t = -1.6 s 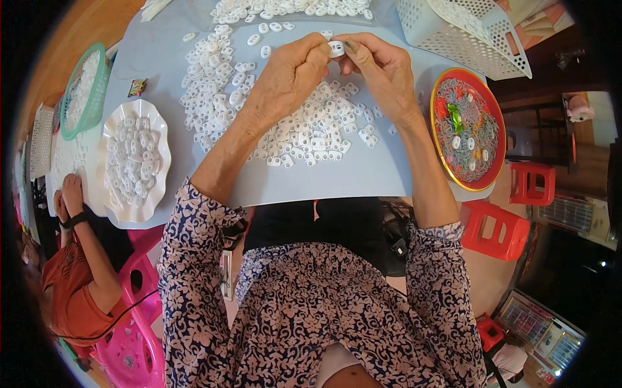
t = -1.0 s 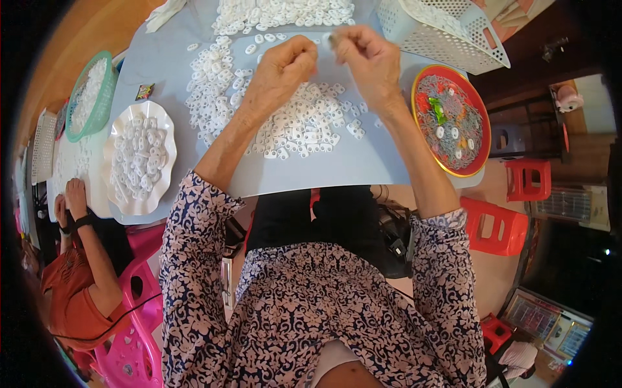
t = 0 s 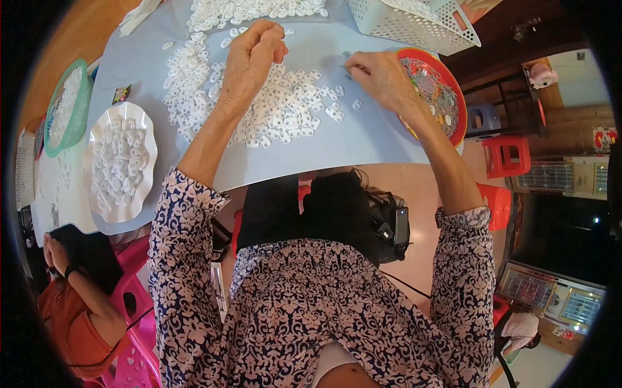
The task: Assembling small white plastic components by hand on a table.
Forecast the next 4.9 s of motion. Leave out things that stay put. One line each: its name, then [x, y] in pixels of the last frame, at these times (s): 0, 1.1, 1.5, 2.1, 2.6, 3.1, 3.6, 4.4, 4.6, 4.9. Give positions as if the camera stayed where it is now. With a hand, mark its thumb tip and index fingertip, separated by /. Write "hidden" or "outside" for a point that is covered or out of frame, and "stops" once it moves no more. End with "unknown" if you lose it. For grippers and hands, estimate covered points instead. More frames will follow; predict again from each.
tiny metal spring: hidden hidden hidden hidden hidden hidden hidden [317, 53] [319, 28] [304, 39]
left hand: [277, 31]/[284, 41] [264, 25]/[271, 36] [242, 5]/[254, 12] [249, 15]/[256, 19] [242, 28]/[244, 29] [277, 29]/[276, 27] [289, 37]/[284, 41] [280, 39]/[272, 45] [281, 45]/[275, 48] [284, 59]/[278, 58]
right hand: [355, 73]/[352, 71] [324, 40]/[319, 34] [321, 38]/[324, 38] [326, 60]/[324, 55] [321, 49]/[315, 37] [320, 63]/[318, 49] [314, 81]/[311, 69] [320, 57]/[320, 46] [319, 35]/[317, 29] [311, 44]/[309, 36]

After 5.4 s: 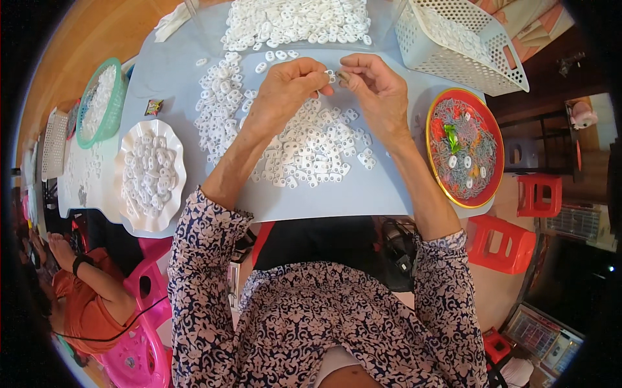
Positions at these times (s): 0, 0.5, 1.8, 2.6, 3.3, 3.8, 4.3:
small white plastic insert with holes: [330, 76] [335, 80] [335, 89] [336, 89] [336, 92] [340, 91] [339, 80]
left hand: [324, 75]/[330, 80] [331, 80]/[336, 88] [325, 84]/[330, 90] [326, 84]/[329, 89] [329, 87]/[331, 91] [331, 85]/[335, 86] [329, 77]/[331, 80]
right hand: [345, 77]/[344, 63] [344, 78]/[344, 62] [346, 83]/[346, 62] [344, 84]/[346, 65] [344, 87]/[342, 76] [344, 83]/[346, 86] [341, 87]/[342, 86]

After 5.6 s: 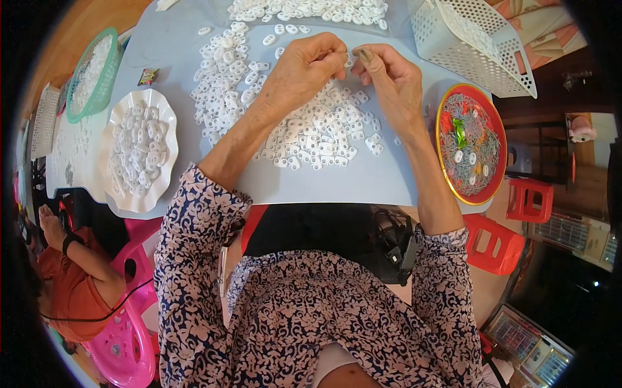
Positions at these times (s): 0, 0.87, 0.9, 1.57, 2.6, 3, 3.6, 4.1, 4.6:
small white plastic insert with holes: [351, 58] [366, 50] [366, 50] [357, 51] [355, 52] [356, 52] [351, 62] [348, 65] [348, 66]
white oval plastic shell: hidden hidden hidden [317, 62] [343, 54] stops
left hand: [338, 56]/[341, 64] [321, 38]/[325, 41] [316, 36]/[321, 38] [316, 65]/[316, 57] [336, 54]/[344, 50] [333, 48]/[345, 48] [329, 46]/[335, 47] stops
right hand: [361, 54]/[354, 58] [366, 54]/[365, 54] [369, 53]/[367, 53] [361, 58]/[357, 55] [360, 59]/[356, 54] [362, 59]/[358, 52] [354, 65]/[349, 50] [347, 68]/[348, 47] unknown

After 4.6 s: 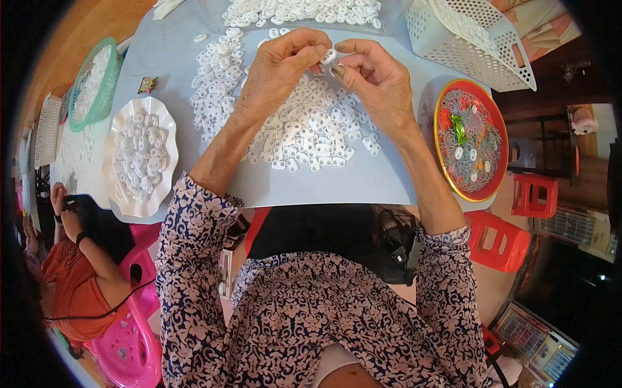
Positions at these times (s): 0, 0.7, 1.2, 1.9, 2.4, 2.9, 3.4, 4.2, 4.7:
white oval plastic shell: [329, 56] [330, 59] [339, 56] [335, 52] [334, 57] [332, 59] [334, 67] [339, 71] [345, 73]
left hand: [321, 50]/[330, 47] [324, 51]/[330, 43] [326, 54]/[328, 69] [325, 52]/[319, 72] [323, 57]/[314, 72] [323, 58]/[315, 76] [324, 62]/[314, 80] [330, 66]/[325, 85] [332, 67]/[326, 87]

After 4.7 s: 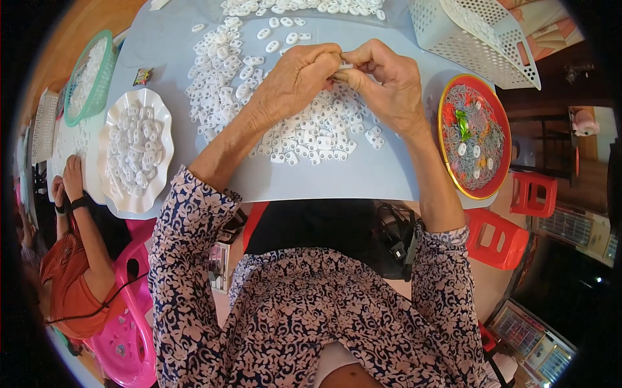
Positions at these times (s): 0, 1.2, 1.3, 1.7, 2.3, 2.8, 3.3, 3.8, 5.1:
small white plastic insert with holes: [346, 67] [341, 57] [341, 56] [335, 52] [337, 50] [336, 55] [338, 54] [343, 53] [337, 59]
white oval plastic shell: [346, 64] [319, 28] [321, 31] [334, 40] [333, 39] [325, 23] [338, 41] [338, 44] [332, 44]
left hand: [333, 58]/[326, 78] [307, 29]/[312, 49] [310, 30]/[316, 52] [322, 40]/[327, 59] [323, 42]/[326, 55] [313, 27]/[325, 38] [323, 43]/[327, 51] [326, 43]/[333, 56] [319, 38]/[326, 62]
right hand: [335, 72]/[348, 67] [342, 64]/[337, 47] [344, 64]/[337, 49] [343, 59]/[338, 53] [342, 55]/[334, 54] [340, 61]/[335, 63] [344, 60]/[337, 63] [346, 56]/[340, 59] [348, 59]/[343, 62]

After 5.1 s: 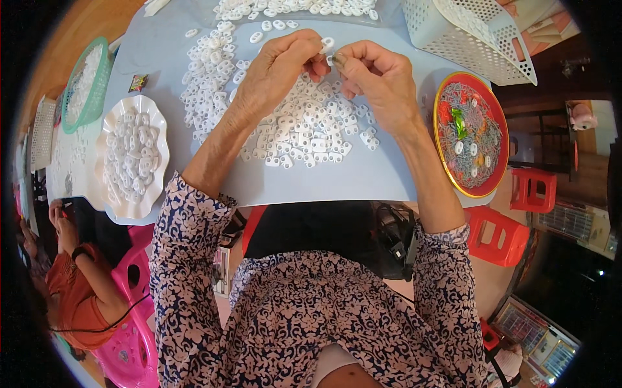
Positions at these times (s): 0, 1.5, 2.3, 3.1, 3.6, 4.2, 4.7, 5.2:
white oval plastic shell: [327, 45] [328, 50] [331, 45] [330, 49] [333, 52] [340, 54] stops
left hand: [312, 40]/[320, 63] [315, 49]/[309, 64] [317, 43]/[313, 67] [317, 49]/[311, 68] [317, 47]/[315, 68] [326, 49]/[322, 70] stops
right hand: [342, 60]/[338, 63] [339, 56]/[332, 62] [340, 56]/[334, 45] [341, 57]/[339, 41] [327, 71]/[331, 46] [335, 66]/[341, 50] [334, 68]/[342, 56] [331, 68]/[339, 56]

